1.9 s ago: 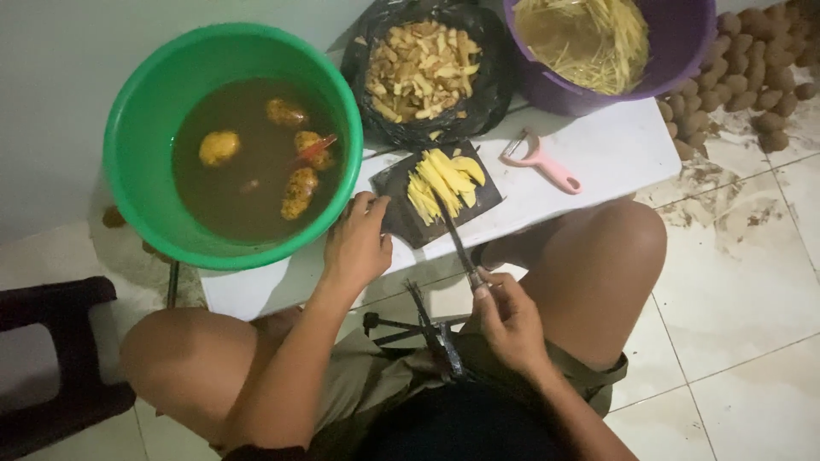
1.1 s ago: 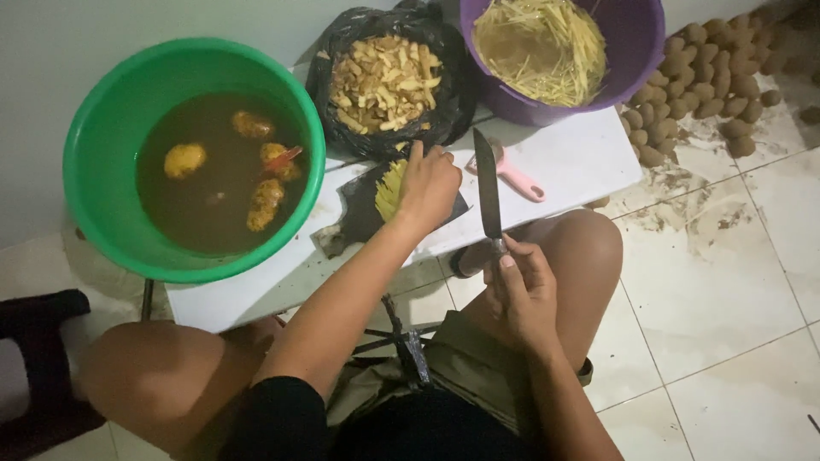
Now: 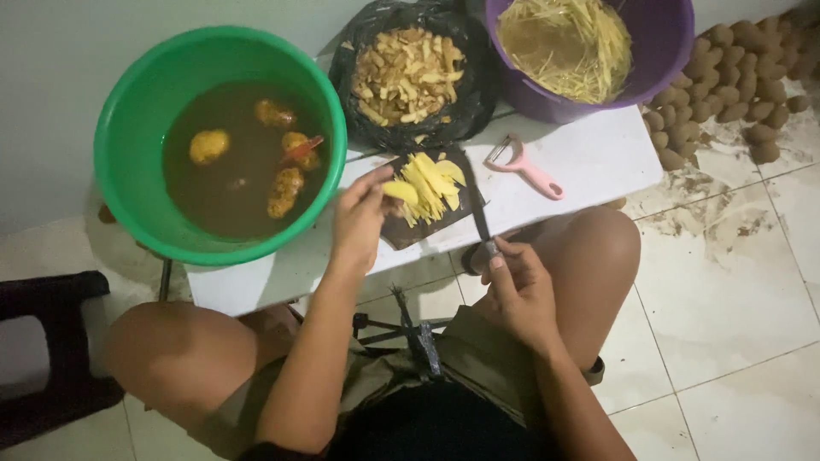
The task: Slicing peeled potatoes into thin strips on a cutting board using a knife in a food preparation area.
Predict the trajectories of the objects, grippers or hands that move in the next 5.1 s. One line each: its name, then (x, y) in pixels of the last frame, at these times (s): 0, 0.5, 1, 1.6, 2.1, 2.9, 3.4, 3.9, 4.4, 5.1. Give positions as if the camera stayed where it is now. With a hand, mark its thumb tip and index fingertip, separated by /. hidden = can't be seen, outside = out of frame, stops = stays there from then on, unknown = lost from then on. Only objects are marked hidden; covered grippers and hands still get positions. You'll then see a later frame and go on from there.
kitchen knife: (480, 223) (419, 260) (421, 258) (417, 261) (410, 276) stops
peeled potato slice: (398, 191) (353, 219) (364, 211) (373, 226) (380, 228) stops
left hand: (377, 189)/(390, 169) (362, 232)/(369, 214) (363, 219)/(366, 206) (370, 240)/(366, 226) (373, 236)/(377, 228) stops
right hand: (498, 262)/(491, 244) (439, 292)/(435, 281) (442, 292)/(440, 278) (440, 296)/(438, 283) (429, 317)/(427, 303) (420, 305)/(421, 294) (417, 305)/(419, 295) (416, 304)/(418, 292) (415, 305)/(415, 294) (420, 310)/(420, 296)

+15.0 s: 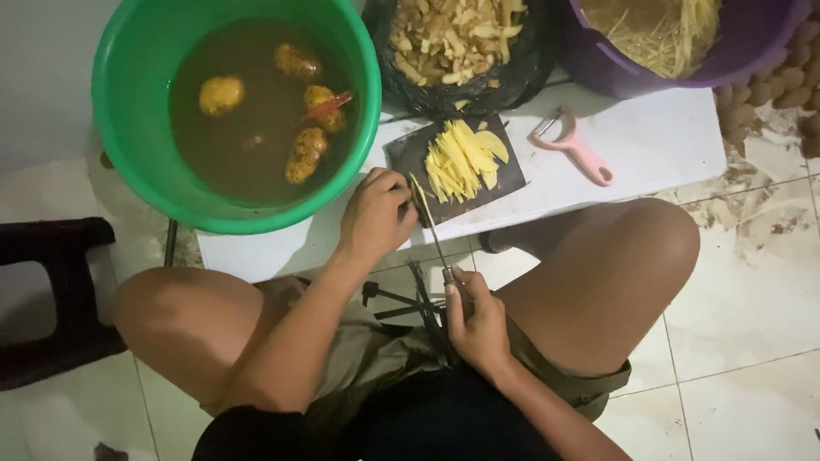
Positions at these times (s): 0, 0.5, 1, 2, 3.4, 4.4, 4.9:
kitchen knife: (438, 246) (434, 242) (440, 243) (434, 242) (461, 232) (496, 219) (489, 221)
left hand: (410, 205)/(408, 197) (410, 204)/(410, 199) (411, 203)/(412, 199) (411, 202)/(412, 194) (461, 235)/(437, 187) (413, 170)/(419, 154) (410, 168)/(410, 164)
right hand: (451, 290)/(450, 275) (447, 280)/(447, 268) (452, 284)/(452, 270) (445, 287)/(447, 274) (468, 270)/(469, 254) (505, 260)/(508, 240) (498, 262)/(500, 240)

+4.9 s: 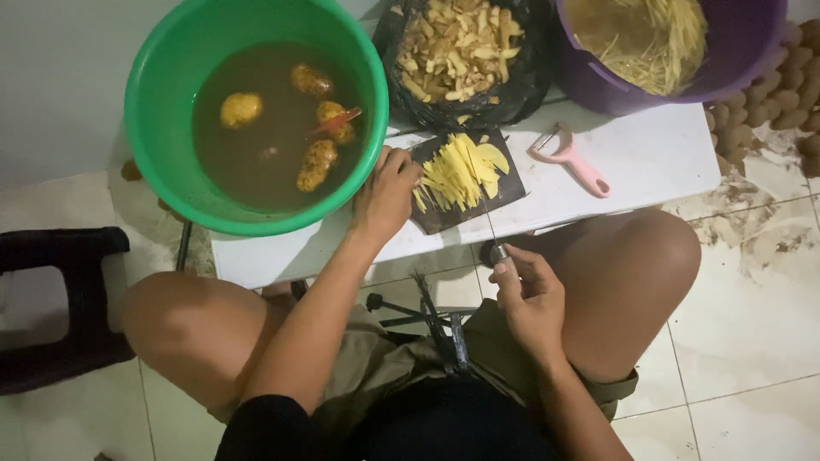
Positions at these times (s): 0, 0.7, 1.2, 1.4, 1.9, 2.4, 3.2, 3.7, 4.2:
kitchen knife: (492, 228) (492, 230) (506, 223) (535, 212) (541, 207) (541, 208) (540, 208) (528, 216) (525, 215)
peeled potato slice: hidden hidden hidden hidden hidden hidden hidden (449, 154) (463, 143)
left hand: (416, 180)/(416, 176) (416, 182)/(419, 174) (426, 181)/(435, 172) (458, 168)/(463, 160) (495, 182)/(493, 169) (490, 187)/(498, 170) (498, 162)/(508, 153) (439, 152)/(436, 145) (460, 137)/(458, 135)
right hand: (501, 267)/(503, 247) (500, 265)/(502, 245) (513, 263)/(515, 242) (539, 265)/(544, 242) (549, 257)/(551, 236) (548, 258)/(550, 236) (546, 258)/(546, 236) (536, 255)/(537, 232) (531, 256)/(533, 234)

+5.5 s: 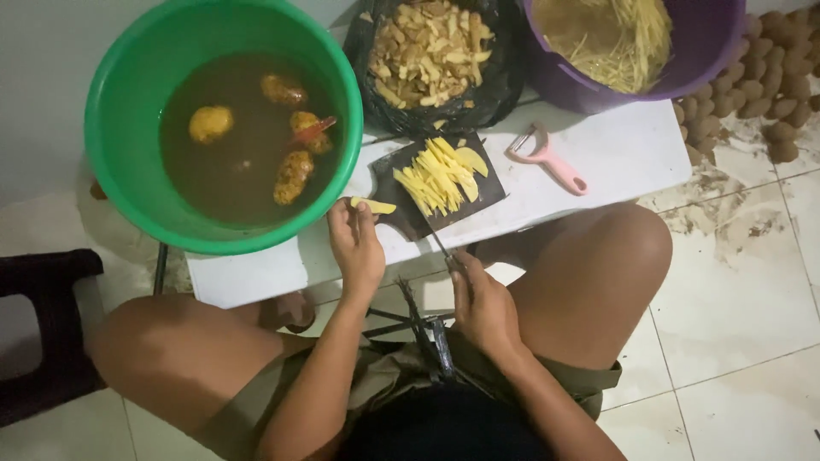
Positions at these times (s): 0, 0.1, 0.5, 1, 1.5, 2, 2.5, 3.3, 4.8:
peeled potato slice: (373, 205) (373, 206) (374, 206) (402, 206) (402, 206) (405, 202) (407, 207) stops
left hand: (361, 203)/(356, 198) (361, 203)/(356, 198) (363, 204)/(359, 201) (398, 201)/(393, 194) (392, 202)/(393, 188) (402, 209)/(401, 210) (400, 212)/(405, 208) stops
right hand: (457, 277)/(458, 256) (460, 274)/(460, 253) (464, 272)/(465, 251) (472, 274)/(469, 255) (462, 282)/(459, 261) (446, 285)/(448, 265) (444, 285)/(444, 271) (439, 282)/(439, 266) (444, 286)/(443, 274)

